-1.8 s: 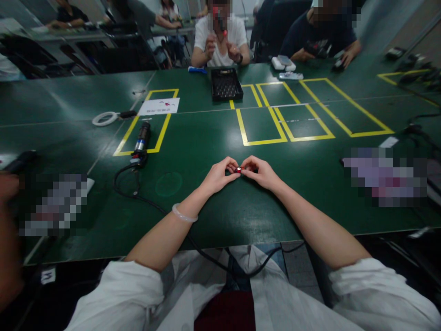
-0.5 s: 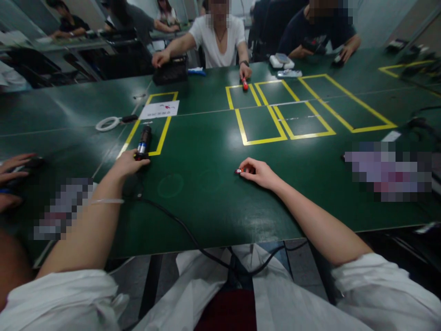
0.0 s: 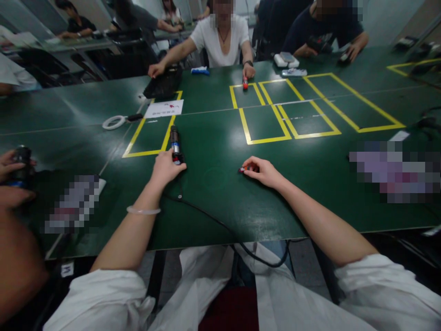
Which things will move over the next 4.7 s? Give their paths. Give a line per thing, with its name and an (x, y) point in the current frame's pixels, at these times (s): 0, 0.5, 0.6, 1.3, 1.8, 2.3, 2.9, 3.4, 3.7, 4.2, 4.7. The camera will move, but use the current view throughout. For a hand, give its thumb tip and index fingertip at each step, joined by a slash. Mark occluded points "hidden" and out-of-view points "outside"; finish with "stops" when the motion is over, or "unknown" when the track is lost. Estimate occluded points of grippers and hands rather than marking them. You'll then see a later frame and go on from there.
black corded electric screwdriver: (176, 147) (239, 151) (241, 151) (243, 151) (243, 151) (244, 150) (235, 149) (172, 144) (140, 144) (132, 144) (133, 145)
small red and silver part: (243, 170) (244, 168) (245, 168) (243, 168) (243, 168) (242, 168) (230, 168) (190, 164) (165, 162) (129, 159) (176, 147)
left hand: (186, 165)/(179, 155) (240, 175)/(237, 155) (243, 176)/(239, 155) (242, 176)/(238, 155) (242, 175)/(238, 155) (245, 173)/(237, 155) (233, 169)/(226, 152) (175, 158)/(164, 148) (146, 157)/(132, 151) (134, 160)/(123, 157) (177, 145)/(175, 143)

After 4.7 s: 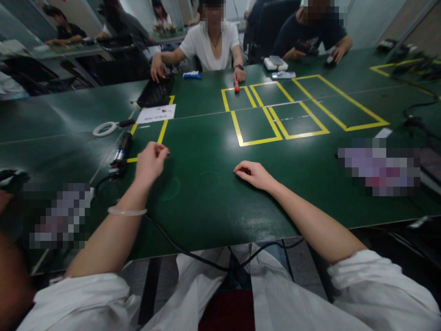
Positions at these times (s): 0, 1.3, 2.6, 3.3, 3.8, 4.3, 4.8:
small red and silver part: (167, 153) (235, 171) stops
left hand: (168, 151)/(166, 149) (237, 173)/(234, 171) (237, 176)/(233, 169) stops

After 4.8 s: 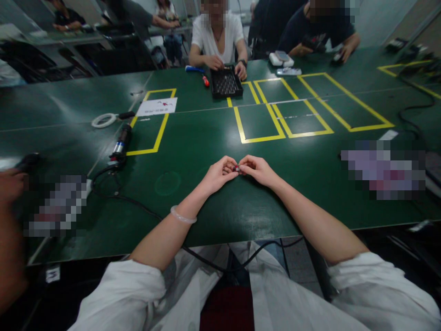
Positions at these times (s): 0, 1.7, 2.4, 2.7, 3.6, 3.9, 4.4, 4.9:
black corded electric screwdriver: (121, 145) hidden (172, 147) (213, 146) (235, 148) stops

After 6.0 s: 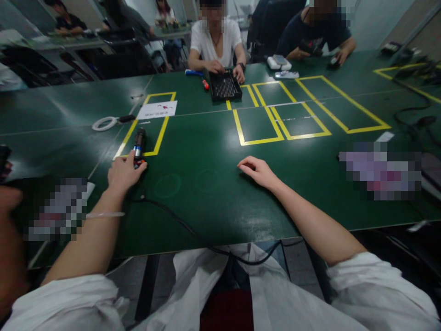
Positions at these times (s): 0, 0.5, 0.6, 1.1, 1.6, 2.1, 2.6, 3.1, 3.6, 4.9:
black corded electric screwdriver: (139, 150) (119, 150) stops
left hand: (147, 163)/(135, 153) (126, 161)/(116, 161) (126, 157)/(118, 158) (227, 165)/(227, 155) (230, 165)/(234, 165) (236, 175)/(234, 174) stops
right hand: (240, 167)/(239, 168) (239, 167)/(238, 169) (239, 168)/(238, 169) (237, 172)/(235, 169) (234, 176)/(235, 173) stops

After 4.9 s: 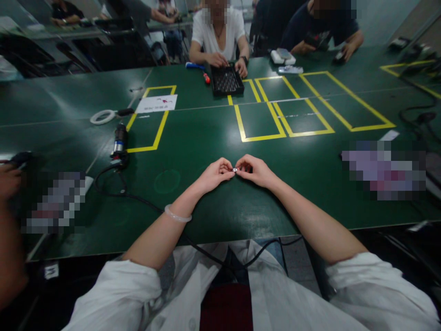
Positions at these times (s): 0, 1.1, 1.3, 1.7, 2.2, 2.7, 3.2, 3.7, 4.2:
black corded electric screwdriver: (119, 145) (119, 145) (120, 145) (122, 146) (175, 149) (223, 147) (228, 149) stops
left hand: (236, 175)/(231, 170) (128, 159)/(114, 161) unknown

